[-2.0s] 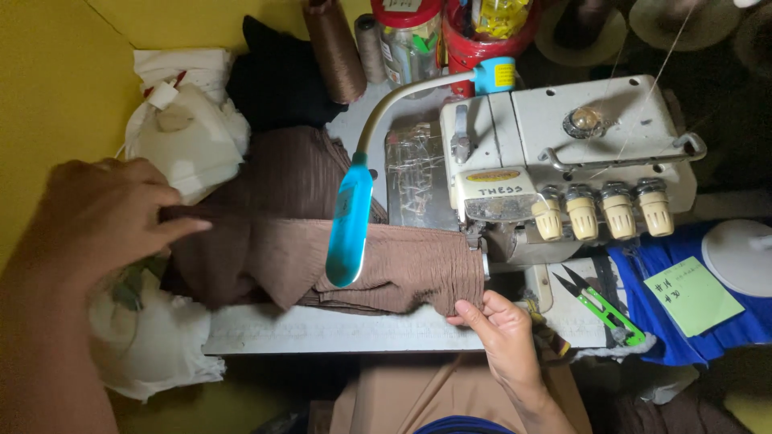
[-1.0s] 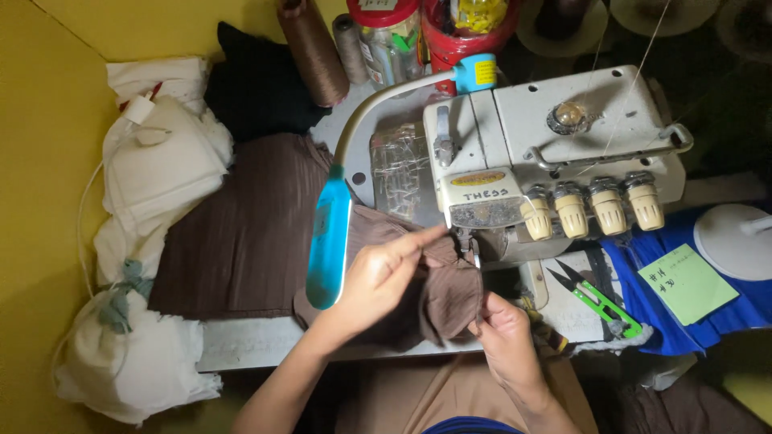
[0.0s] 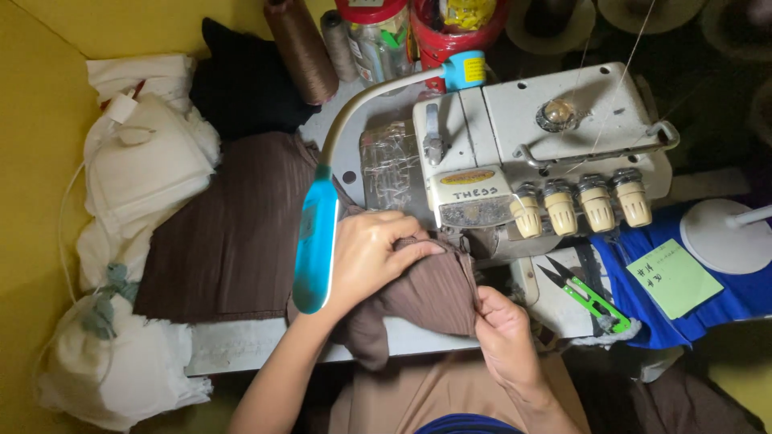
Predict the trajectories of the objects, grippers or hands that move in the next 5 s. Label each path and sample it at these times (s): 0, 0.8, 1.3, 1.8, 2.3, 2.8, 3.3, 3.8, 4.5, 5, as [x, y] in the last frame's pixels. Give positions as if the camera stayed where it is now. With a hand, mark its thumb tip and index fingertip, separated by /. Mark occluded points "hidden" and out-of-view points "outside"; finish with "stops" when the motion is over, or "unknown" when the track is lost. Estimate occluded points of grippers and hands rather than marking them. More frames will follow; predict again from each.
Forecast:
brown ribbed garment: [404, 293] [400, 289] [397, 289] [393, 286] [378, 269] [379, 261] [358, 235] [328, 248] [305, 260] [333, 262]
green thread snips: [587, 298] [587, 298] [587, 298] [587, 298] [587, 298] [587, 298] [590, 300] [592, 303] [451, 266] [590, 292]
left hand: [440, 247]/[419, 246] [435, 237]/[435, 237] [436, 234]/[426, 233] [428, 232]/[413, 229] [461, 283]/[456, 242] [446, 273]/[427, 252] [427, 230]/[415, 189] [375, 214]/[361, 180] [359, 235]/[349, 206] [402, 314]/[413, 304]
right hand: [463, 311]/[458, 299] [506, 291]/[459, 290] [461, 305]/[459, 299] [449, 313]/[450, 330] [470, 318]/[468, 344] [468, 294]/[464, 321] [494, 287]/[489, 296] [576, 327]/[596, 302] [435, 285]/[436, 272] [563, 313]/[591, 284]

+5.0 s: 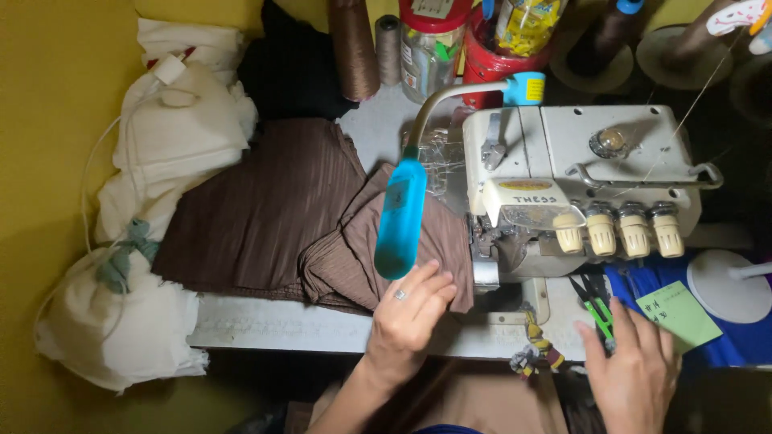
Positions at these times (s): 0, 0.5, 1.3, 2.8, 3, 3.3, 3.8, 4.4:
brown ribbed garment: [380, 241] [519, 393] [401, 387] hidden hidden hidden hidden hidden
left hand: [443, 299]/[453, 292] outside [241, 383]/[275, 338] unknown
right hand: [578, 326]/[609, 302] [592, 414]/[569, 342] [574, 402]/[548, 370] [555, 405]/[543, 402] [642, 417]/[638, 410] [716, 429]/[715, 424] [692, 401]/[692, 402] outside

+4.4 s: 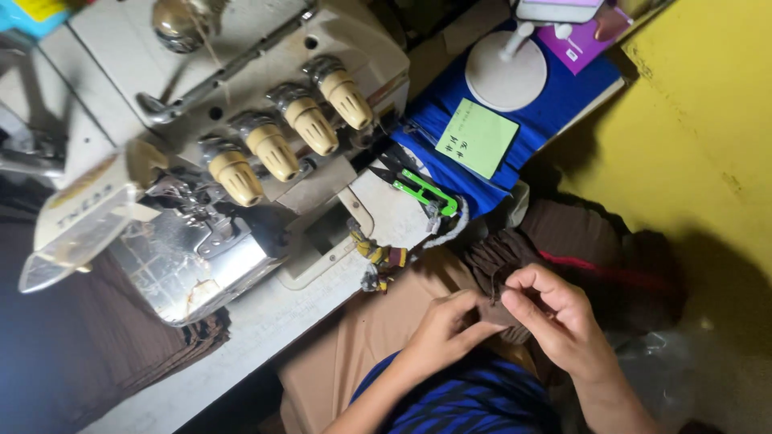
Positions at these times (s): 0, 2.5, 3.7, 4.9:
brown ribbed garment: [504, 283] [250, 289] [145, 300] [136, 345]
left hand: [499, 324]/[481, 319] [159, 294]/[104, 243] outside [105, 354]/[84, 337]
right hand: [507, 295]/[511, 302] [375, 365]/[404, 341] [253, 318]/[240, 309] [409, 207]/[407, 187]

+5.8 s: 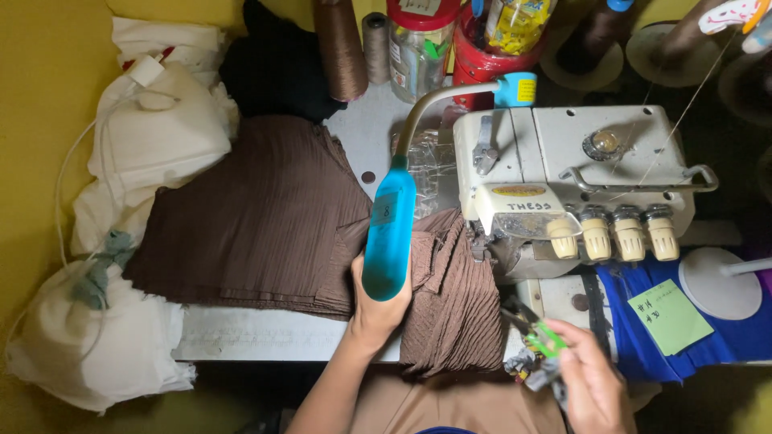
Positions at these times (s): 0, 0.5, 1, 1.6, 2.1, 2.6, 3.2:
brown ribbed garment: [440, 287] [435, 284] [423, 270] [434, 280] stops
green thread snips: [539, 334] [477, 264] [521, 338] [589, 347] [619, 320] [606, 312] [606, 312]
left hand: [409, 246]/[388, 210] [410, 250]/[397, 232] [288, 197]/[285, 186] [387, 183]/[392, 154] [416, 181]/[422, 185] [428, 214]/[408, 192] [382, 223]/[368, 173]
right hand: [565, 354]/[549, 322] [469, 268]/[482, 260] [505, 338]/[512, 327] [570, 354]/[590, 331] [609, 320]/[628, 313] [608, 314]/[638, 301] [682, 293]/[686, 287]

